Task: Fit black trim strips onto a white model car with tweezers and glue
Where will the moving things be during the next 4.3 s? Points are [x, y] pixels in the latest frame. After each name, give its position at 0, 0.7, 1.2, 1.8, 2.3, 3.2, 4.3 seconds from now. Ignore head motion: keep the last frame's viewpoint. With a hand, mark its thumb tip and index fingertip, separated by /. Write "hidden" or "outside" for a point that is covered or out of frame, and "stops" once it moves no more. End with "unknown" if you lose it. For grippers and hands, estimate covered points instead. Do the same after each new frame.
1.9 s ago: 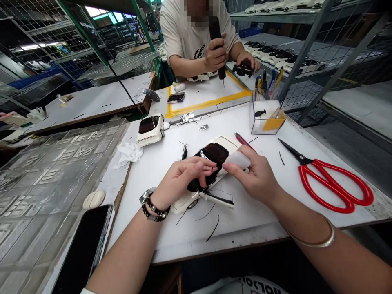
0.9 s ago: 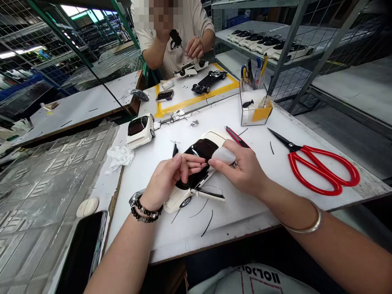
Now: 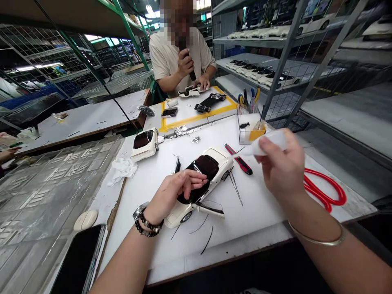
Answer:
small translucent glue bottle: [268, 144] [218, 133] stops
black tweezers with metal tips: [236, 188] [236, 188] [237, 187] [257, 173] [235, 178] [234, 189] [235, 189]
left hand: [188, 169]/[190, 201] [199, 188]/[192, 213] [201, 190]/[211, 198] [202, 192]/[211, 199] [200, 191]/[207, 199] [218, 218]/[206, 196] [223, 218]/[205, 197]
right hand: [258, 139]/[265, 144] [220, 136]/[222, 125] [242, 182]/[239, 189] [242, 173]/[252, 177] [225, 178]/[234, 181] [221, 192]/[229, 195] [222, 191]/[229, 194]

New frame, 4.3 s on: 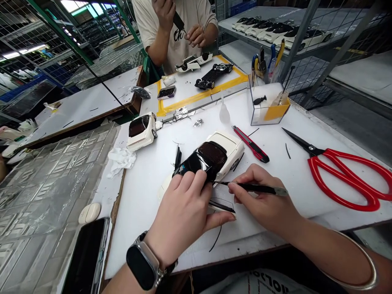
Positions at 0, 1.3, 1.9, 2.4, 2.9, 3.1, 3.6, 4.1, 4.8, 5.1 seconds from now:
black tweezers with metal tips: [252, 188] [255, 199] [251, 196] [232, 181] [217, 174] [217, 190] [219, 178] stops
left hand: [234, 217]/[211, 190] [235, 217]/[211, 190] [235, 217]/[211, 192] [233, 218]/[208, 194] [223, 219]/[211, 202] stops
right hand: [232, 185]/[241, 188] [234, 191]/[241, 195] [232, 190]/[238, 193] [222, 183]/[226, 184] [216, 177]/[216, 177] [218, 177]/[220, 178] [218, 175]/[220, 173] [217, 174]/[220, 172] [214, 175]/[219, 174] [214, 174]/[218, 174]

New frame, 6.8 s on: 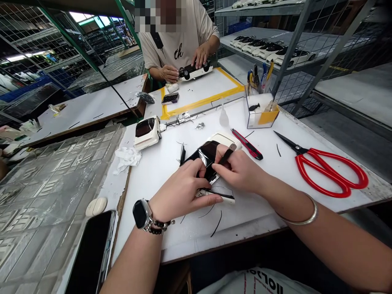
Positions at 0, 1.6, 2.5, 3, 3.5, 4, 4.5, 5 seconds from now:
white model car with black roof and open doors: [205, 162] [204, 164] [206, 165] [206, 164] [208, 160] [208, 158] [200, 161] [186, 174]
black tweezers with metal tips: [225, 158] hidden [246, 167] [297, 125] [356, 76] [291, 83] [218, 140] [206, 229]
thin black trim strip: hidden hidden [215, 172] [257, 130] [300, 87] hidden hidden hidden
left hand: [223, 200]/[214, 191] [197, 164]/[193, 171] [192, 159]/[190, 164] [223, 196]/[214, 152] [212, 177]/[203, 150] [214, 177]/[204, 151] [196, 174]/[191, 144] [195, 180]/[168, 154]

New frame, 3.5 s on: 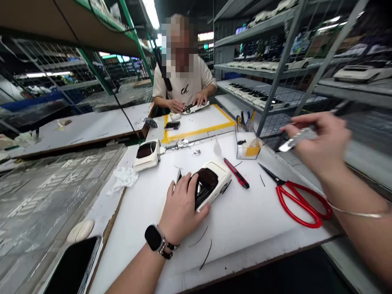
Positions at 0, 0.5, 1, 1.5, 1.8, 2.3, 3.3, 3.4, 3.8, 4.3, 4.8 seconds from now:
white model car with black roof and open doors: [202, 185] [202, 184] [195, 186] [180, 198] [181, 199] [198, 202] [199, 199] [199, 198] [200, 197] [194, 200] [199, 196]
black tweezers with metal tips: [303, 135] [265, 133] [212, 169] [197, 257] [238, 259] [246, 215] [233, 195] [235, 197] [241, 177] [217, 188] [233, 182]
thin black trim strip: hidden hidden hidden hidden hidden hidden hidden hidden hidden [203, 219] [209, 225]
left hand: [205, 203]/[198, 176] [207, 203]/[199, 177] [191, 198]/[188, 171] [190, 205]/[167, 178] [188, 211]/[171, 173] [190, 232]/[194, 183] [199, 213]/[199, 213] [200, 213]/[200, 214] [199, 222]/[196, 228] [201, 237]/[203, 234] [197, 213]/[198, 216]
right hand: [286, 131]/[289, 121] [246, 141]/[246, 138] [204, 170]/[211, 169] [178, 275]/[180, 246] [252, 293]/[220, 249] [228, 221]/[233, 218] [216, 206]/[225, 206] [216, 208]/[228, 208] [217, 184]/[229, 188] [204, 198]/[211, 194] [212, 196]/[223, 190]

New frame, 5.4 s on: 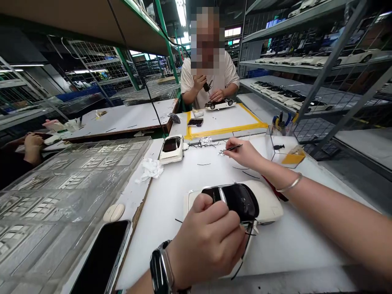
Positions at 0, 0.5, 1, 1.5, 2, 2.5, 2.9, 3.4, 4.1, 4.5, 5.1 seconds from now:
black tweezers with metal tips: [233, 148] [223, 149] [224, 148] [224, 145] [283, 150] [355, 228] [360, 234] [362, 233] [359, 234] [359, 240] [352, 215]
thin black trim strip: [250, 234] [256, 240] [255, 240] [256, 240] hidden hidden hidden hidden hidden hidden hidden
left hand: [245, 229]/[237, 236] [247, 236]/[239, 244] [248, 235]/[237, 245] [248, 235]/[238, 242] [249, 223]/[245, 224] [249, 220]/[252, 218] [247, 220]/[254, 216] [244, 219]/[255, 218] [246, 220]/[252, 216] [248, 222]/[253, 218] [244, 217]/[249, 218]
right hand: [224, 153]/[229, 151] [219, 153]/[222, 152] [218, 152]/[222, 151] [219, 149]/[222, 148] [252, 156]/[269, 159] [306, 214]/[333, 231] [308, 218]/[334, 235] [307, 219]/[334, 235] [307, 219]/[333, 236] [307, 223]/[333, 240] [310, 212]/[329, 211]

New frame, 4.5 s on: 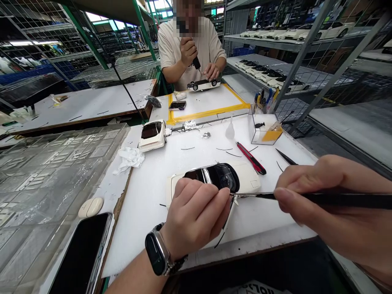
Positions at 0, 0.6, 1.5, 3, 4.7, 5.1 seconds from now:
black tweezers with metal tips: [318, 198] [315, 177] [287, 172] [267, 178] stops
left hand: [225, 198]/[230, 193] [222, 194]/[226, 193] [218, 191]/[218, 181] [214, 227]/[224, 225] [213, 239]/[211, 253] [210, 233]/[206, 251]
right hand: [276, 191]/[297, 202] [280, 180]/[296, 177] [266, 181]/[282, 175] unknown

